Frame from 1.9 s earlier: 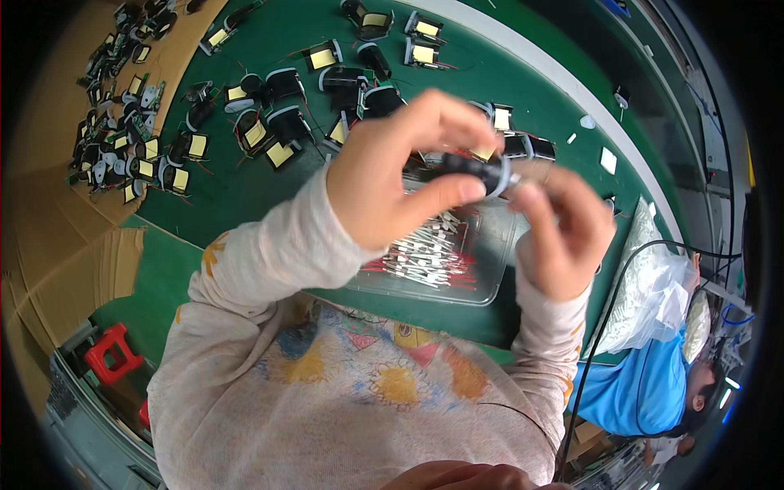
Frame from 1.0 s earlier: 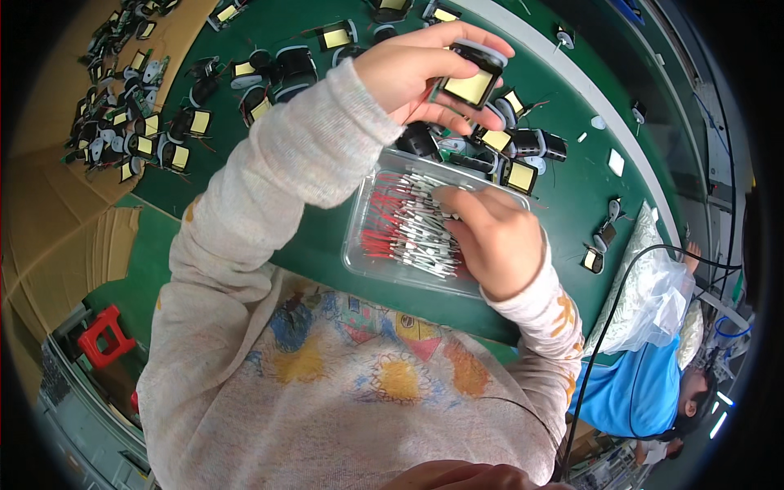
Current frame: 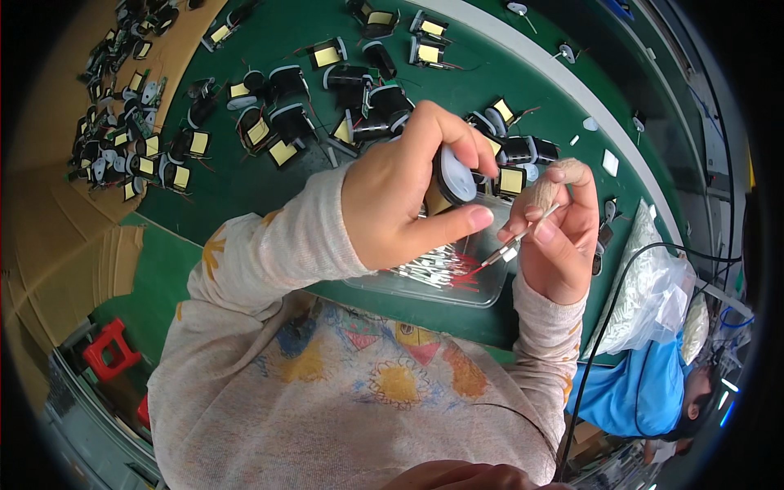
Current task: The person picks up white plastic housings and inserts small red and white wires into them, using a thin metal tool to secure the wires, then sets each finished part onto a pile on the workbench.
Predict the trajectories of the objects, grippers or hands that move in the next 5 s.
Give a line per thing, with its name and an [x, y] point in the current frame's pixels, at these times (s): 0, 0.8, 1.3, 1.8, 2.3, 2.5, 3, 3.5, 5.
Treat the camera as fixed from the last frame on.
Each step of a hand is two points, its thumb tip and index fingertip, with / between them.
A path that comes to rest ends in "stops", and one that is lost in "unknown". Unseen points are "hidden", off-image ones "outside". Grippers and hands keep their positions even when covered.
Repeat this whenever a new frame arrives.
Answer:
black housing with grey cap: [450, 180] [460, 187] [468, 225] [470, 226] [487, 225] [488, 228] [480, 214] [477, 214] [473, 212]
thin white rod with red wires: [512, 243] [498, 249] [545, 211] [595, 229] [579, 281] [580, 269] [538, 291] [532, 287] [543, 264]
left hand: [474, 220]/[475, 158] [487, 221]/[471, 158] [481, 286]/[491, 240] [490, 279]/[506, 232] [471, 254]/[494, 200] [474, 253]/[495, 204] [469, 234]/[488, 196] [460, 230]/[482, 197] [457, 227]/[476, 189]
right hand: [538, 227]/[549, 165] [511, 241]/[523, 180] [583, 210]/[618, 169] [582, 242]/[593, 213] [557, 277]/[579, 268] [554, 266]/[578, 257] [531, 280]/[557, 270] [517, 277]/[546, 262] [527, 259]/[558, 245]

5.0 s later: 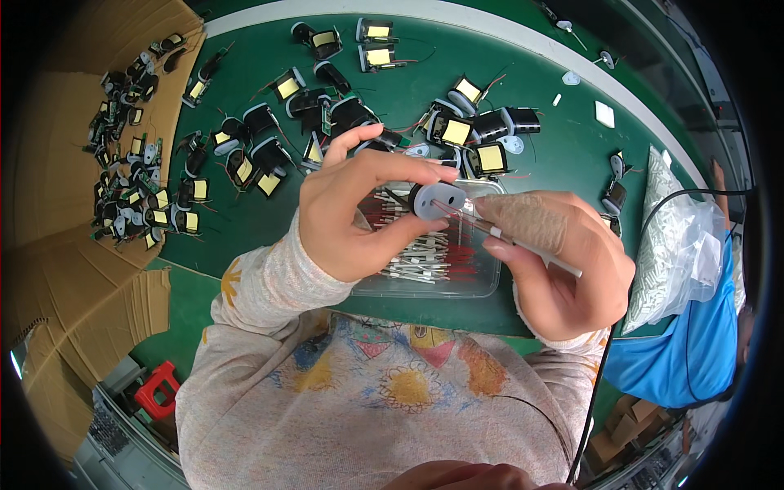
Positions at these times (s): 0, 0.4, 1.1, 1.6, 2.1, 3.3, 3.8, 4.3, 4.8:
thin white rod with red wires: [508, 238] [513, 233] [504, 256] [499, 257] [504, 259] [503, 263] [496, 267] [508, 250] [500, 256]
left hand: [428, 218]/[425, 176] [429, 221]/[424, 177] [418, 210]/[427, 181] [414, 212]/[421, 177] [415, 213]/[421, 181] [421, 212]/[423, 181] [416, 212]/[421, 180] [419, 214]/[418, 181] [430, 218]/[421, 186]
right hand: [494, 235]/[516, 212] [495, 232]/[526, 208] [490, 249]/[499, 225] [486, 247]/[499, 233] [486, 258]/[500, 231] [490, 258]/[506, 239] [492, 261]/[497, 244] [498, 254]/[516, 231] [494, 259]/[506, 232]

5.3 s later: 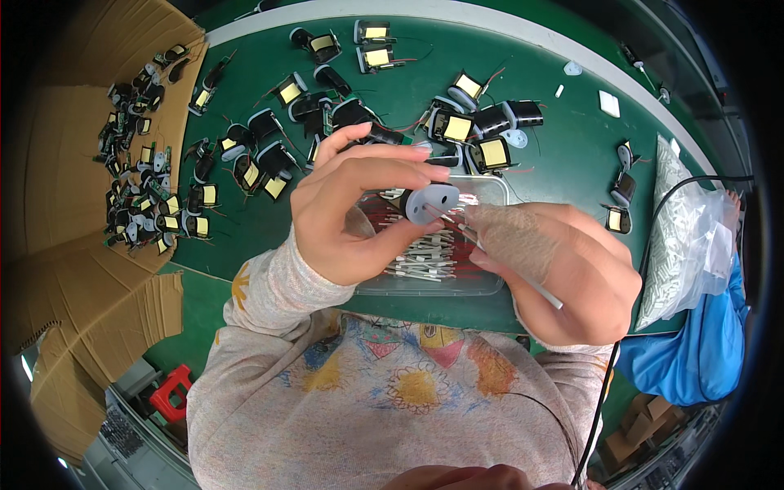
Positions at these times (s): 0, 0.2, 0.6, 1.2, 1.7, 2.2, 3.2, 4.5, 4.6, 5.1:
black housing with grey cap: [428, 203] [430, 207] [414, 220] [390, 231] [346, 193] [418, 7] outside stops
black housing with grey cap: [376, 56] [376, 56] [376, 56] [376, 56] [376, 56] [376, 56] [335, 108] [386, 262] [383, 266] [402, 264]
thin white rod with red wires: [496, 255] [493, 242] [461, 227] [457, 230] [477, 183] [467, 9] hidden hidden hidden hidden
thin white rod with red wires: hidden hidden hidden hidden hidden hidden hidden [463, 226] [470, 228] [493, 234]
left hand: [430, 212]/[418, 182] [429, 215]/[423, 185] [443, 240]/[427, 206] [433, 248]/[409, 218] [430, 207]/[404, 177] [378, 29]/[369, 12] [383, 136]/[364, 81] [369, 300]/[416, 262] [359, 304]/[415, 266] [379, 302]/[431, 255]
right hand: [490, 252]/[497, 228] [491, 242]/[497, 215] [480, 241]/[492, 224] [495, 272]/[475, 235] [462, 186]/[461, 164] [469, 1]/[463, 7] [454, 220]/[431, 193] [459, 236]/[472, 156] [463, 240]/[471, 161] [446, 254]/[440, 232]

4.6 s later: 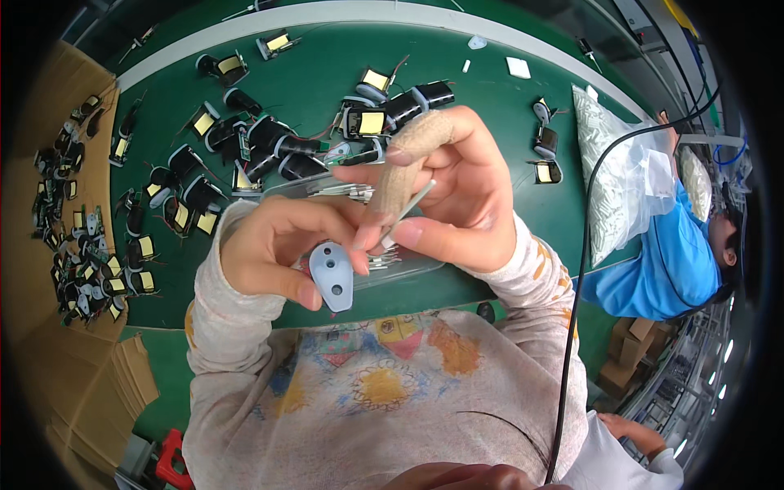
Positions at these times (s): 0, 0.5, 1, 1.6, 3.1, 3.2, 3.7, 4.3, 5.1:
black housing with grey cap: [330, 274] [338, 269] [329, 266] [351, 238] [347, 230] [347, 230] [347, 232] [340, 237] outside
thin white rod with red wires: [403, 216] [427, 216] [432, 217] [468, 252] [435, 263] [437, 260] [415, 258] [384, 227] outside
left hand: [317, 317]/[360, 266] [335, 309]/[372, 251] [334, 303]/[373, 247] [376, 254]/[349, 213] [355, 232]/[343, 209] [355, 232]/[343, 209] [354, 232]/[345, 210] [357, 245]/[337, 229] [321, 136]/[311, 108]
right hand: [399, 228]/[390, 152] [386, 246]/[375, 227] [417, 235]/[415, 207] [424, 272]/[452, 233] [412, 269]/[425, 237] [413, 269]/[426, 235] [407, 266]/[401, 241] [445, 270]/[399, 218] outside

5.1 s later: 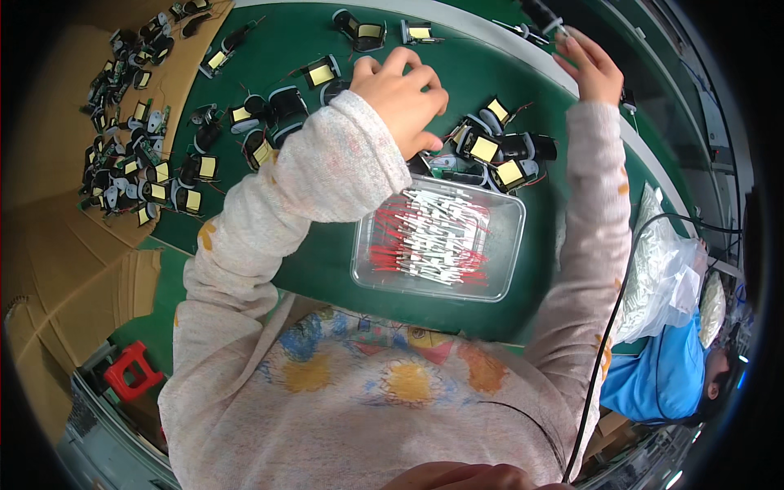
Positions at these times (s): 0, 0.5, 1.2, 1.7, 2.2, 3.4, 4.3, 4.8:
black housing with grey cap: [540, 15] [627, 93] stops
black housing with grey cap: [412, 140] [412, 140] [429, 142] [418, 119] [443, 238] [479, 229] [470, 225] [470, 227]
thin white rod with red wires: hidden hidden [465, 227] [532, 178] [500, 217] [567, 260] [529, 292] [522, 291]
left hand: [428, 138]/[430, 109] [405, 129]/[407, 121] [415, 151]/[410, 116] [437, 127]/[460, 78] [447, 276]/[474, 235] [467, 242]/[475, 203] [458, 235]/[463, 199] [458, 232]/[468, 206]
right hand: [570, 40]/[571, 29] [522, 133]/[524, 103] [471, 233]/[458, 210] [527, 192]/[530, 130] [510, 233]/[507, 215] [538, 260]/[568, 248] [513, 303]/[532, 268] [517, 279]/[535, 272]

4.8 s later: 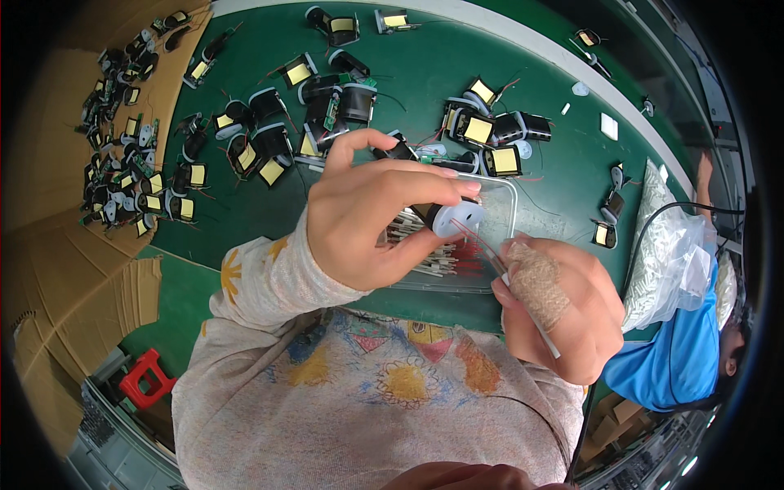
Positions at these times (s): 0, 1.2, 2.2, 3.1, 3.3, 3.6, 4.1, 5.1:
black housing with grey cap: [451, 217] [449, 212] [435, 229] [428, 130] outside outside stops
black housing with grey cap: [392, 21] [392, 21] [392, 21] [392, 21] [392, 21] [390, 23] [384, 29] [422, 204]
thin white rod with red wires: [511, 285] [506, 270] [478, 235] [498, 139] [533, 14] hidden hidden hidden
left hand: [444, 223]/[446, 193] [437, 214]/[442, 188] [444, 272]/[443, 212] [455, 154]/[446, 125] [381, 20]/outside [391, 27]/[400, 10] [403, 21]/[384, 2] [419, 244]/[443, 183]
right hand: [508, 272]/[523, 264] [498, 264]/[513, 246] [499, 249]/[498, 229] [496, 146]/[487, 127] [537, 14]/[527, 7] [524, 1]/outside [457, 217]/[444, 192] [554, 177]/[589, 122]

